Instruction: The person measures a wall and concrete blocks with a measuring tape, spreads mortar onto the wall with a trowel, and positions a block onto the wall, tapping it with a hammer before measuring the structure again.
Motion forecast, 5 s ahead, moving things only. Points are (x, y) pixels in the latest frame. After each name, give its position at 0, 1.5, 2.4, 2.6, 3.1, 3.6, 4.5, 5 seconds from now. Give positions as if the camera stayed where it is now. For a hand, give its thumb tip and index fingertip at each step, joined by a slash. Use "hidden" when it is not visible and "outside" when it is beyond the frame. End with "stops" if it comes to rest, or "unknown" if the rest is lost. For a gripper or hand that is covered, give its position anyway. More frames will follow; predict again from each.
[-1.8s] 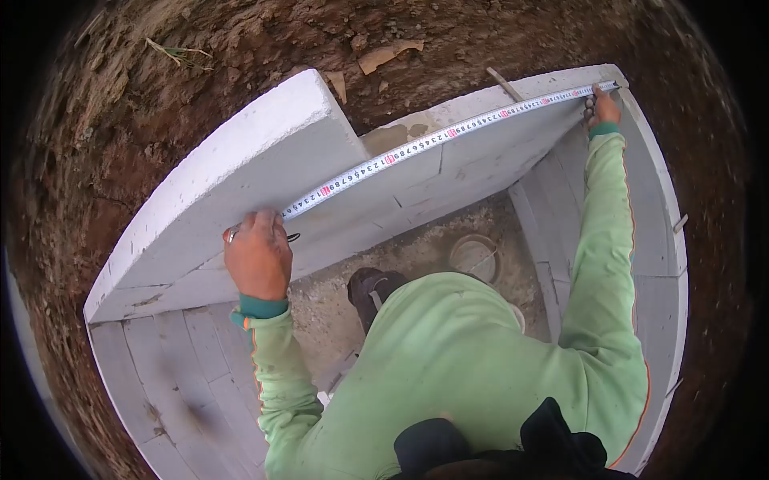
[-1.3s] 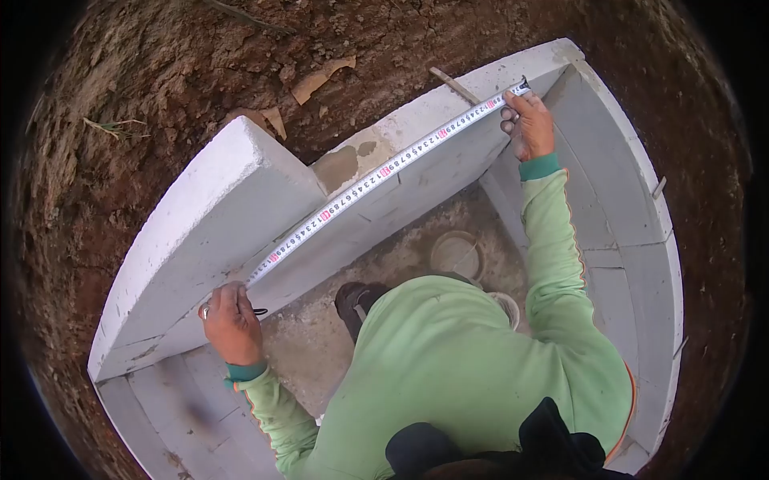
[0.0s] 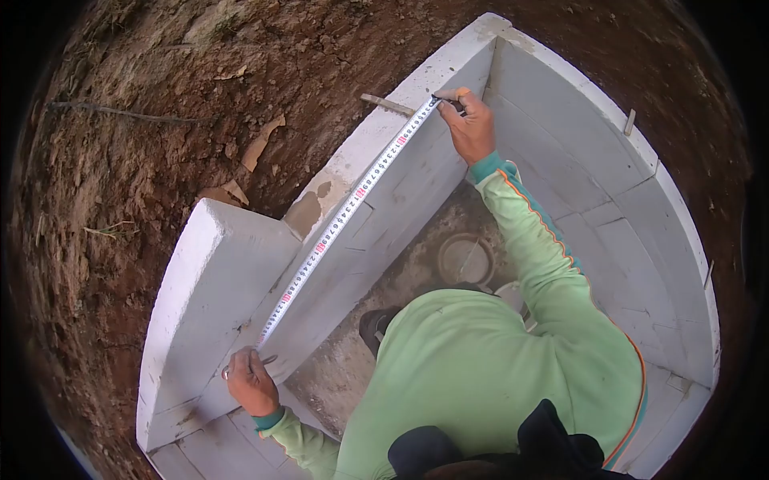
red measuring tape: (336, 224) (310, 239) (315, 228) (317, 227) (408, 242) (404, 270) (499, 282) (516, 283)
wooden-handled hammer: hidden hidden hidden hidden hidden outside outside (426, 479)
left hand: (252, 355)/(252, 351) (250, 339)/(248, 335) (248, 337)/(244, 327) (248, 336)/(246, 330) (354, 303)/(356, 307) (357, 316)/(358, 320) (448, 284)/(445, 286) (475, 264)/(470, 267)
right hand: (445, 103)/(442, 95) (417, 111)/(416, 103) (418, 112)/(418, 104) (420, 111)/(418, 104) (489, 173)/(493, 159) (455, 381)/(468, 376) (480, 471)/outside (411, 475)/outside

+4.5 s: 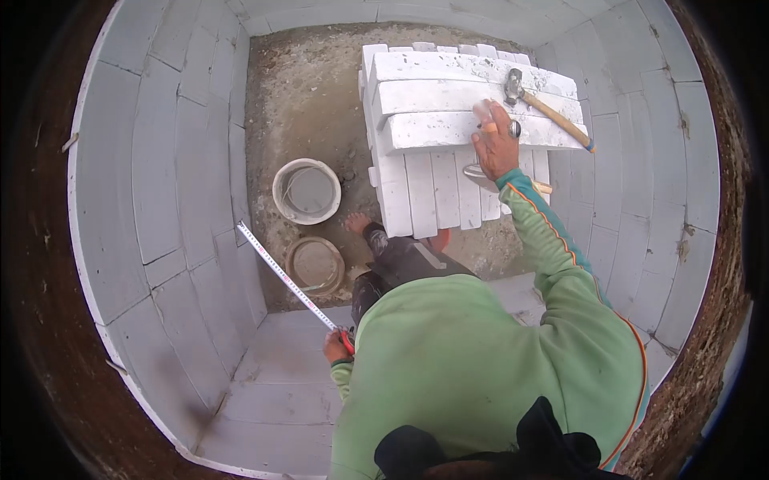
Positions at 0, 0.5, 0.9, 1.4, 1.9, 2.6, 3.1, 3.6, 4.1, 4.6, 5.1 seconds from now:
red measuring tape: (294, 288) (281, 265) (289, 223) (322, 167) (359, 167) (415, 154) (431, 144) (438, 143) (433, 121) (436, 168) (435, 147)
wooden-handled hammer: (547, 112) (530, 166) (461, 211) (452, 199) stops
white concrete block: (483, 130) (483, 130) (483, 130) (483, 130) (483, 130) (483, 130) (483, 130) (483, 130) (490, 135) (490, 150) (490, 136)
left hand: (336, 330)/(341, 328) (304, 319)/(310, 320) (303, 297)/(307, 299) (322, 257)/(326, 260) (315, 223)/(312, 232) (338, 141)/(332, 145) (371, 140)/(373, 145) (377, 139)/(379, 143) (376, 127)/(377, 129) (381, 166)/(385, 170) (380, 144)/(381, 147)
right hand: (475, 137)/(476, 108) (535, 195)/(542, 182) (464, 217)/(465, 209) (452, 183)/(459, 150) (464, 156)/(467, 127) (516, 146)/(516, 128) (524, 143)/(524, 130) (524, 141)/(523, 132) (525, 120)/(526, 115) (526, 169)/(528, 165) (523, 162)/(528, 160)

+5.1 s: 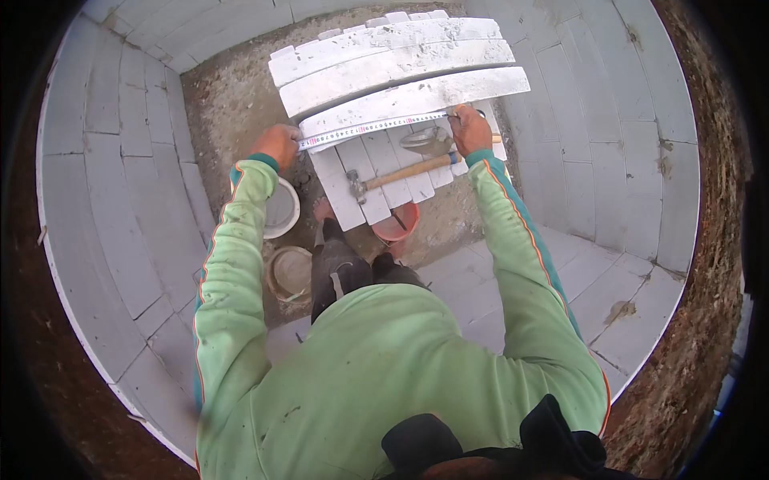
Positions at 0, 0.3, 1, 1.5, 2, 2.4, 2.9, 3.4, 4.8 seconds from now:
red measuring tape: (367, 128) (367, 168) (354, 210) (366, 242) (394, 251) (407, 237) (434, 3) stops
orange plastic basin: (395, 222) (395, 222) (395, 222) (395, 222) (393, 218) (393, 215) (398, 213) (513, 208) outside
white concrete block: (415, 101) (429, 87) stops
left hand: (293, 146)/(297, 149) (312, 198)/(312, 193) (365, 213)/(358, 204) (369, 228)/(367, 226) (399, 238)/(391, 247) (414, 227)/(403, 228) (376, 260)/(377, 243) (348, 295)/(334, 291) (436, 303)/(432, 309)
right hand: (451, 118)/(456, 114) (452, 134)/(456, 130) (433, 247)/(437, 250) (429, 222)/(426, 218) (390, 233)/(392, 235) (401, 235)/(401, 237) (401, 227)/(398, 226) (523, 205)/(519, 204) outside

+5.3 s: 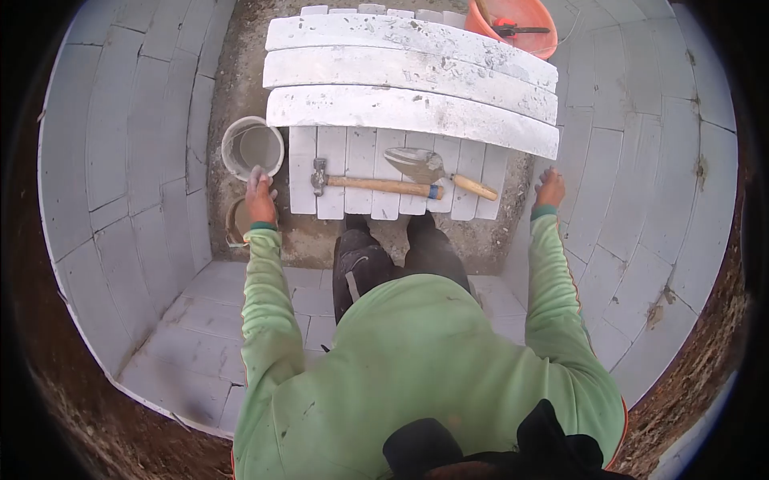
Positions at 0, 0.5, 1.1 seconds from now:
wooden-handled hammer: (374, 185) (374, 184) (422, 188)
mortar trowel: (435, 170) (449, 165) (504, 266)
left hand: (261, 174)/(257, 166) (316, 172)/(302, 147) (366, 208)/(380, 190)
right hand: (547, 170)/(549, 167) (478, 191)/(476, 178) (486, 289)/(495, 287)

